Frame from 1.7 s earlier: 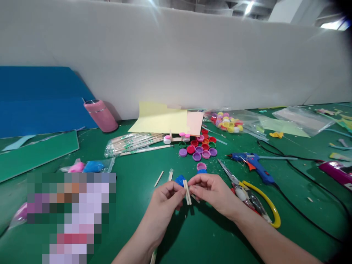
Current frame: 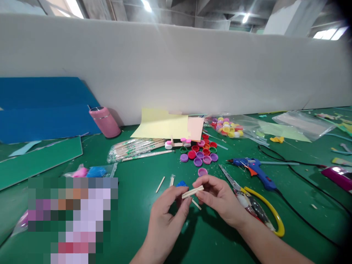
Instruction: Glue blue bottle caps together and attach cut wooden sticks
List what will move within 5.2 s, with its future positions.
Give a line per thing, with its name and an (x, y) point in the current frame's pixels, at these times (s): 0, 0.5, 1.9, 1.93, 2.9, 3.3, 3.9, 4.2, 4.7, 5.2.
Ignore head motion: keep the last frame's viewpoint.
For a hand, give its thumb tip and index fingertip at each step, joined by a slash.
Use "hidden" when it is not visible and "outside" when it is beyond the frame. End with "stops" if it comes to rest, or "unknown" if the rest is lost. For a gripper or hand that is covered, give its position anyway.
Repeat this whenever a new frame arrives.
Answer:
short wooden stick: (192, 191) (192, 192) (198, 197) (198, 197) (199, 189) (197, 192) stops
short wooden stick: (193, 193) (193, 194) (200, 199) (200, 199) (201, 191) (199, 193) stops
left hand: (190, 201)/(192, 192) (192, 199)/(194, 196) (199, 204)/(197, 217) (200, 204)/(198, 217) (194, 197)/(195, 196) (200, 201)/(198, 215) (199, 204)/(197, 219) (199, 203)/(196, 220) (201, 204)/(196, 219) (198, 202)/(197, 214)
right hand: (197, 193)/(194, 190) (196, 197)/(193, 192) (199, 204)/(196, 201) (199, 204)/(196, 202) (199, 186)/(197, 188) (197, 188)/(196, 191) (195, 187)/(192, 197) (194, 188)/(191, 198) (194, 187)/(191, 197) (193, 190)/(192, 203)

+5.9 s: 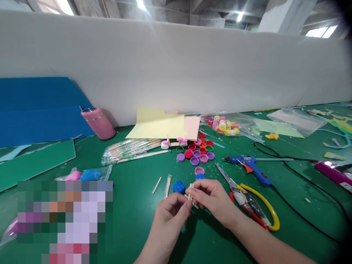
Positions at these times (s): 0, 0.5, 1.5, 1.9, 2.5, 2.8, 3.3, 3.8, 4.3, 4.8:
short wooden stick: (190, 194) (188, 191) (182, 186) (182, 186) (188, 203) (191, 195) stops
short wooden stick: (192, 195) (190, 192) (185, 188) (188, 188) (196, 200) (195, 205) (196, 203) (194, 204) stops
blue hot glue gun: (248, 162) (248, 162) (248, 162) (248, 162) (248, 163) (256, 153) (242, 192) (240, 200) (240, 202) (240, 204)
left hand: (193, 200)/(193, 210) (190, 197)/(191, 204) (185, 192)/(185, 199) (184, 192)/(185, 199) (192, 205)/(196, 212) (192, 199)/(192, 210) (190, 197)/(192, 204) stops
right hand: (189, 190)/(190, 200) (188, 189)/(188, 201) (183, 185)/(185, 196) (218, 177)/(214, 174) (253, 173)/(253, 166) (258, 165)/(253, 165) (247, 212)/(241, 209) (245, 224)/(235, 211) (247, 226)/(235, 213) (247, 227)/(237, 219)

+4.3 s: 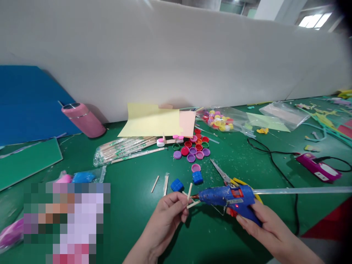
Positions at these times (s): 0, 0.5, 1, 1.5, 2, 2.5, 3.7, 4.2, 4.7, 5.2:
blue hot glue gun: (234, 198) (235, 200) (234, 201) (234, 201) (235, 199) (239, 193) (236, 198) (238, 192) (238, 193) (236, 198)
right hand: (239, 219)/(229, 207) (240, 220)/(231, 212) (239, 221)/(229, 213) (239, 222)/(229, 214) (240, 218)/(231, 211) (242, 213)/(232, 200) (240, 217)/(230, 211) (241, 211)/(232, 197) (241, 212)/(232, 204) (240, 217)/(232, 211)

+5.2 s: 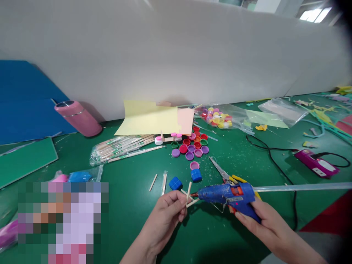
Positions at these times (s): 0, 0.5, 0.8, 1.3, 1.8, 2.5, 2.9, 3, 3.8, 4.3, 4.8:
short wooden stick: (193, 202) (192, 203) (191, 204) (191, 204) (192, 204) (193, 204) (195, 202) (195, 202) (195, 201) (194, 198) (191, 194)
blue hot glue gun: (234, 195) (233, 197) (233, 198) (232, 199) (231, 199) (232, 195) (235, 188) (236, 186) (247, 155) stops
right hand: (238, 214)/(230, 208) (238, 215)/(230, 210) (238, 216)/(229, 210) (238, 217)/(229, 211) (238, 216)/(228, 209) (238, 213)/(229, 207) (240, 206)/(231, 201) (241, 203)/(234, 200) (251, 164)/(255, 156) (196, 196)/(192, 205) (194, 193)/(189, 197)

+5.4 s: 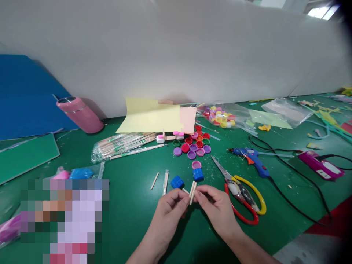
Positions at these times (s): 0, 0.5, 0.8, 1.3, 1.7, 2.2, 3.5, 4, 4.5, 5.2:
short wooden stick: (191, 191) (191, 193) (191, 193) (190, 193) (190, 193) (191, 198) (195, 191) (195, 192) (196, 193) (202, 184)
short wooden stick: (193, 194) (193, 195) (192, 195) (192, 195) (192, 195) (193, 199) (197, 192) (197, 192) (198, 193) (203, 186)
left hand: (191, 197)/(190, 207) (191, 197)/(191, 207) (192, 198)/(192, 207) (191, 199)/(190, 209) (191, 199)/(191, 209) (192, 201)/(190, 211) (191, 205)/(197, 200) (191, 205)/(198, 202) (192, 205)/(199, 201) (175, 192)/(174, 206)
right hand: (195, 192)/(189, 194) (194, 190)/(190, 196) (193, 191)/(190, 197) (192, 191)/(190, 198) (191, 190)/(190, 196) (192, 195)/(186, 195) (197, 188)/(192, 189) (198, 188)/(193, 190) (199, 190)/(193, 190) (206, 181)/(199, 182)

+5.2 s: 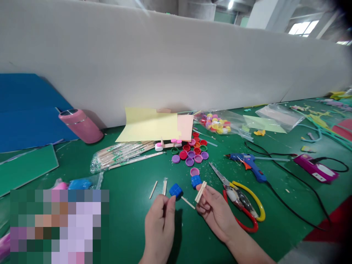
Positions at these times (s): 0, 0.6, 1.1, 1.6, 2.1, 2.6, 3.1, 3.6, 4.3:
short wooden stick: (200, 191) (194, 201) (192, 204) (191, 205) (189, 203) (189, 203) (189, 203) (194, 197) (194, 198)
short wooden stick: (201, 193) (195, 202) (194, 205) (193, 207) (191, 204) (191, 205) (191, 205) (195, 199) (195, 200)
left hand: (174, 200)/(173, 214) (188, 210)/(189, 201) (192, 212)/(197, 209) (191, 213)/(196, 207) (188, 210)/(193, 203) stops
right hand: (204, 188)/(197, 189) (195, 202)/(190, 200) (195, 206)/(190, 199) (198, 202)/(190, 201) (265, 164)/(267, 170) (189, 208)/(184, 200) (190, 206)/(185, 202) (199, 195)/(194, 192) (197, 197)/(193, 193)

